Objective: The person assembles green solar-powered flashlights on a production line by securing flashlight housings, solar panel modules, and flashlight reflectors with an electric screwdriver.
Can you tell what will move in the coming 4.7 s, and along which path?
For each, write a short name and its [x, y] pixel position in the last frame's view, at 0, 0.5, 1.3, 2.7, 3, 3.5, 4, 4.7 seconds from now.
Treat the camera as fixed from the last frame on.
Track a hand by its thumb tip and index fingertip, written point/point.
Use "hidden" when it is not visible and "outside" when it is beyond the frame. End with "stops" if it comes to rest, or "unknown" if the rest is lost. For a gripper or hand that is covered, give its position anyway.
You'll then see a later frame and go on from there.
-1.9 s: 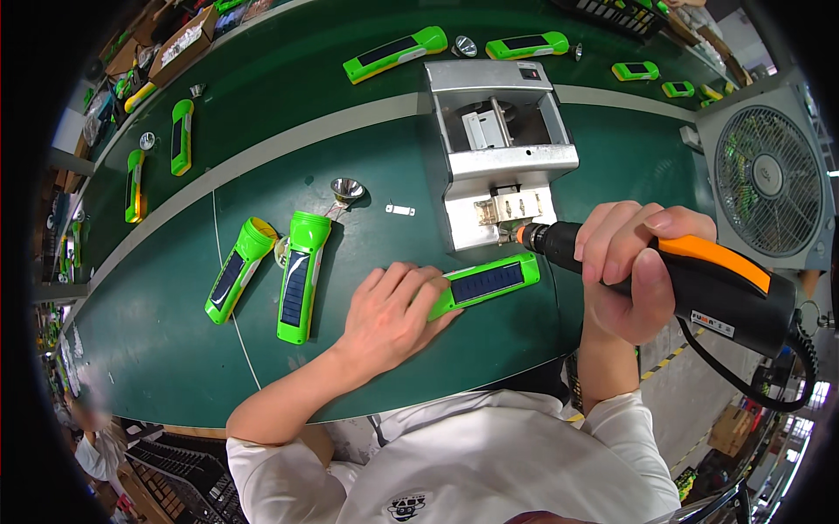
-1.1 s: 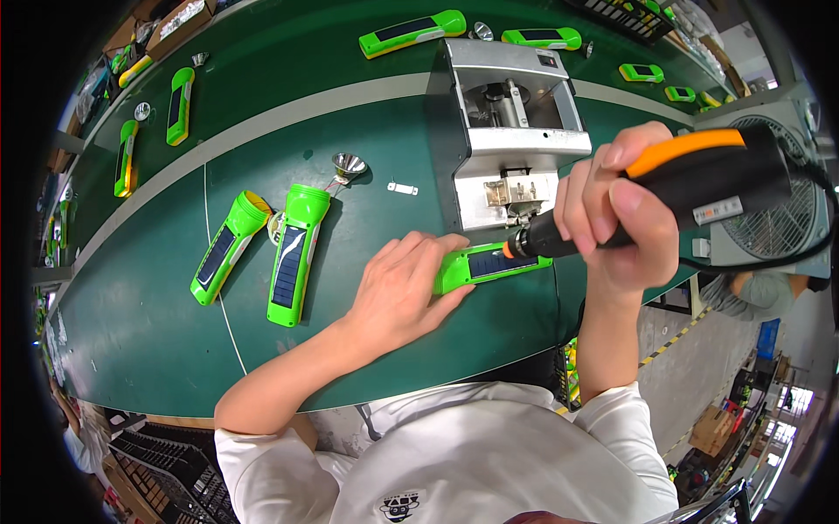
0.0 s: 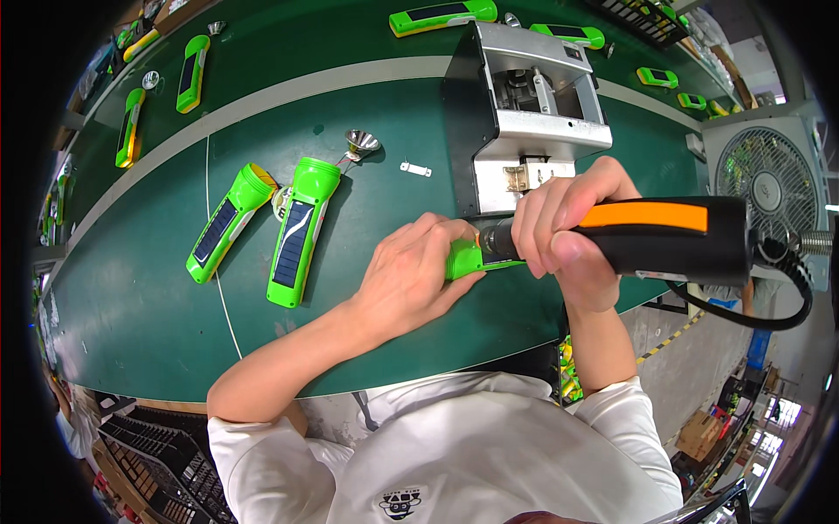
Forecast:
black and orange electric screwdriver: [623, 238] [674, 270] [698, 243] [628, 261] [617, 281] [562, 260] [707, 295] [716, 248]
green solar flashlight: [482, 257] [486, 255] [495, 256] [478, 258] [478, 258] [465, 265] [315, 31] [396, 21]
green solar flashlight: [191, 73] [191, 73] [191, 73] [191, 73] [191, 73] [191, 73] [191, 73] [206, 50]
left hand: [474, 273]/[461, 234] [475, 274]/[462, 234] [474, 277]/[468, 241] [473, 277]/[477, 243] [473, 275]/[479, 244] [463, 276]/[475, 243] [288, 80]/[286, 31] [203, 76]/[188, 40]
right hand: [560, 235]/[575, 207] [640, 275]/[655, 216] [676, 215]/[694, 183] [540, 255]/[555, 225] [539, 288]/[551, 262] [492, 275]/[499, 243] [706, 292]/[704, 262] [714, 239]/[722, 207]

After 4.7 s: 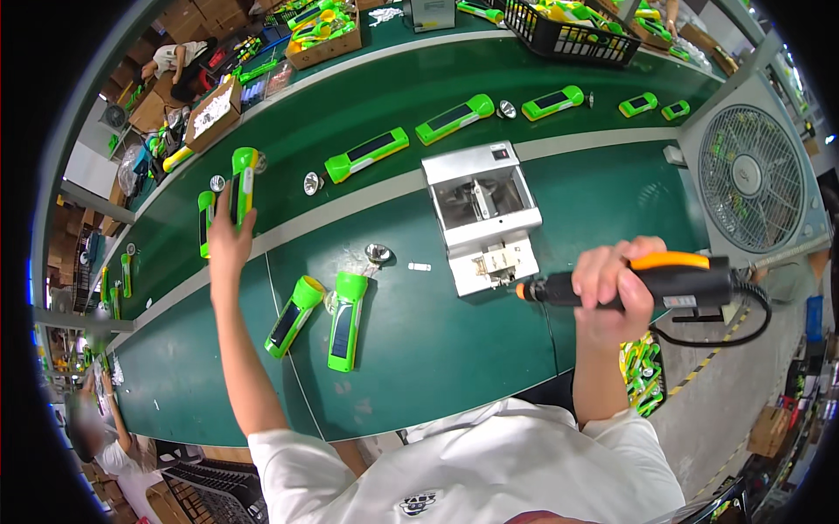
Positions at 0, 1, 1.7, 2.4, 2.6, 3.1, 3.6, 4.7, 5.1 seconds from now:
black and orange electric screwdriver: [629, 284] [570, 246] [497, 303] [502, 321] [523, 333] [589, 295] [562, 245] [518, 334] [503, 348]
green solar flashlight: [243, 185] [495, 326] [493, 326] [488, 330] [495, 329] [506, 323] [509, 312] [501, 312] [494, 311]
left hand: [248, 210]/[226, 182] [464, 353]/[456, 323] [473, 354]/[453, 295] [473, 349]/[450, 286] [474, 351]/[454, 292] [470, 352]/[463, 313] [474, 342]/[470, 314] stops
right hand: [625, 278]/[633, 246] [531, 251]/[525, 226] [475, 308]/[472, 281] [451, 339]/[455, 321] [482, 347]/[482, 317] [569, 288]/[581, 257] [533, 250]/[523, 223] [491, 348]/[499, 316] [469, 352]/[477, 340]

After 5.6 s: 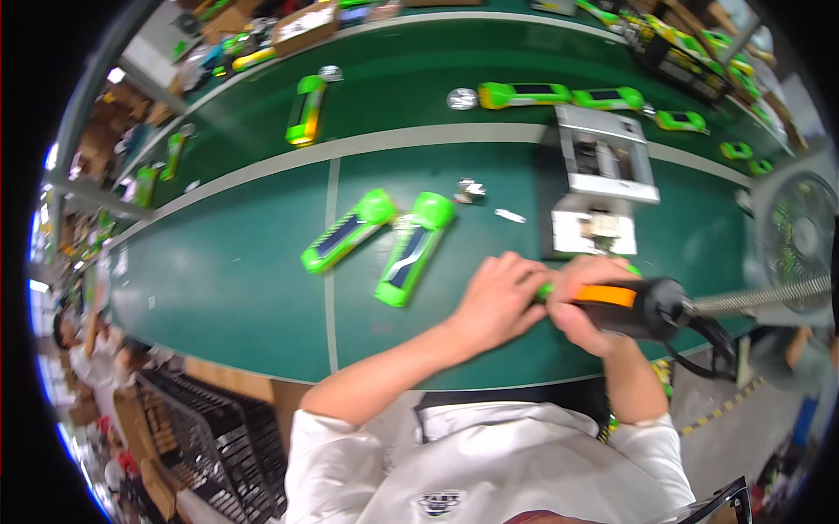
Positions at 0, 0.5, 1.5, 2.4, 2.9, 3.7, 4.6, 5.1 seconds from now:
black and orange electric screwdriver: [623, 307] [726, 271] [709, 261] [695, 233] [679, 239] [696, 275] [689, 175] [690, 245]
left hand: [539, 312]/[550, 279] [524, 310]/[536, 274] [563, 313]/[573, 277] [568, 310]/[574, 282] [567, 309]/[573, 283] [568, 312]/[576, 283] [555, 299]/[565, 269] [554, 300]/[565, 272]
right hand: [553, 307]/[565, 292] [730, 258]/[733, 228] [687, 245]/[704, 218] [660, 230]/[662, 209] [622, 245]/[628, 228] [674, 284]/[679, 253] [650, 171]/[641, 154] [650, 246]/[649, 224]

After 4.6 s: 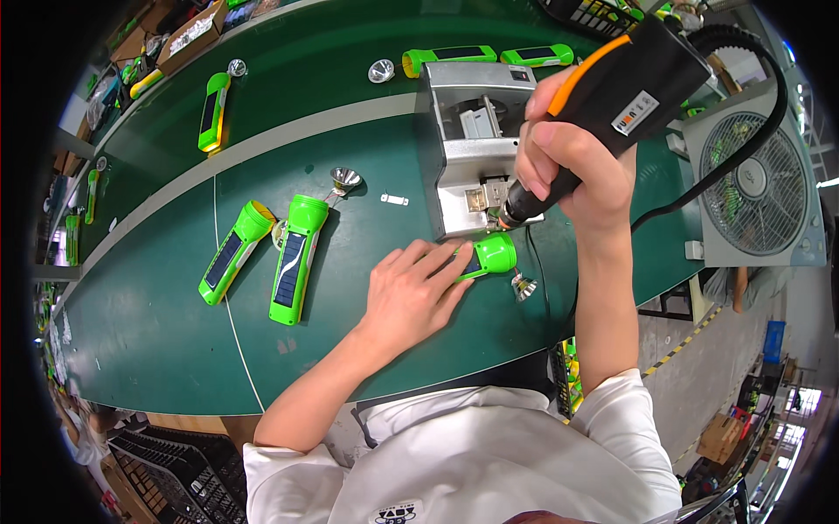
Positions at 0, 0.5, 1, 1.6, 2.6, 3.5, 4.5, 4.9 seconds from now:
black and orange electric screwdriver: [603, 121] [613, 210] [597, 252] [551, 205] [669, 272] [671, 254] [648, 220] [615, 186]
green solar flashlight: [467, 261] [467, 263] [464, 264] [464, 261] [318, 84] stops
green solar flashlight: [214, 111] [214, 111] [214, 111] [214, 111] [237, 95] [389, 342] [472, 291] [496, 273]
left hand: [463, 284]/[468, 250] [462, 286]/[468, 253] [461, 284]/[468, 252] [445, 283]/[459, 244] [259, 98]/[237, 76] [397, 350]/[385, 321] [443, 322]/[449, 272] [461, 306]/[458, 260]
right hand: [544, 121]/[531, 102] [557, 219]/[553, 190] [497, 261]/[515, 243] [499, 244]/[501, 217] [650, 270]/[652, 248] [655, 257]/[653, 222] [595, 203]/[610, 164] [586, 192]/[579, 146]

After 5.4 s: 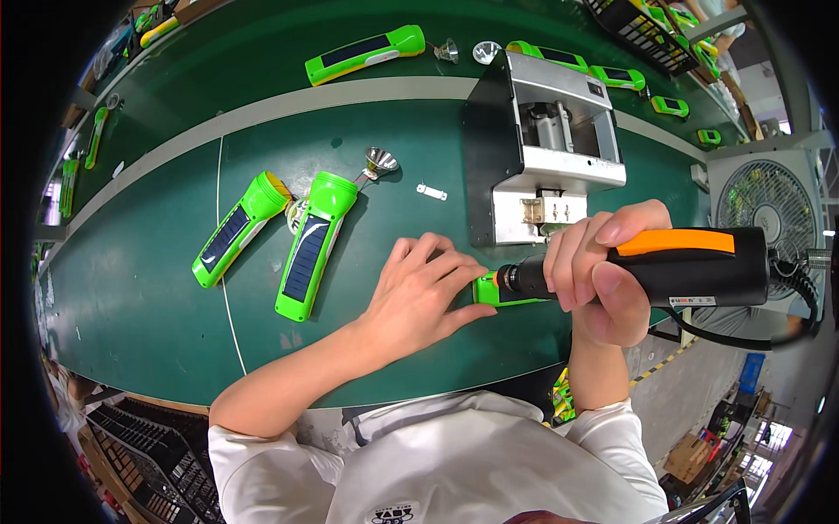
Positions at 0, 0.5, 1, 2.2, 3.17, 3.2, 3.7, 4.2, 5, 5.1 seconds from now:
black and orange electric screwdriver: [642, 270] [617, 283] [606, 301] [701, 190] [627, 322] [624, 329] [600, 338] [642, 353] [705, 302] [708, 276]
green solar flashlight: [524, 286] [511, 287] [510, 292] [553, 284] [534, 275] [534, 275] [527, 281] [544, 289] [529, 296] [529, 294]
left hand: [482, 313]/[479, 275] [482, 312]/[480, 276] [483, 309]/[478, 271] [481, 309]/[489, 278] [482, 303]/[497, 269] [483, 302]/[497, 268] [481, 308]/[491, 275] [482, 304]/[488, 271] [497, 330]/[502, 273] [499, 320]/[506, 267]
right hand: [601, 269]/[617, 226] [536, 294]/[562, 259] [511, 308]/[535, 279] [649, 179]/[643, 146] [565, 324]/[586, 297] [557, 331]/[579, 309] [515, 332]/[535, 321] [561, 361]/[585, 329] [672, 278]/[699, 247] [657, 248]/[685, 216]

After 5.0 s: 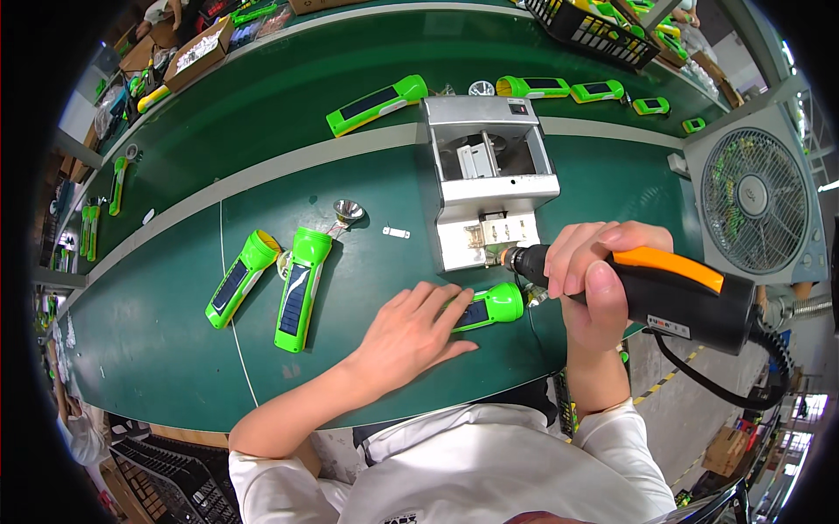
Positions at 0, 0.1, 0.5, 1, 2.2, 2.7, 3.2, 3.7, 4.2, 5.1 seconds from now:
black and orange electric screwdriver: [636, 288] [635, 261] [619, 224] [597, 252] [602, 307] [624, 272] [629, 277] [615, 300] [599, 336] [657, 360]
green solar flashlight: [472, 310] [473, 310] [478, 308] [476, 309] [476, 310] [476, 311] [478, 309] [474, 310] [476, 310] [435, 323]
left hand: [471, 347]/[467, 294] [472, 338]/[471, 289] [473, 329]/[477, 284] [474, 331]/[478, 287] [473, 332]/[480, 291] [472, 332]/[480, 292] [474, 329]/[482, 292] [471, 330]/[481, 294] [471, 331]/[480, 292] [405, 348]/[409, 305]
right hand: [592, 271]/[618, 234] [569, 245]/[594, 207] [587, 221]/[583, 177] [560, 254]/[567, 216] [565, 313]/[574, 271] [588, 248]/[601, 202] [582, 275]/[589, 233] [559, 303]/[575, 272] [526, 334]/[543, 315] [620, 376]/[632, 329]

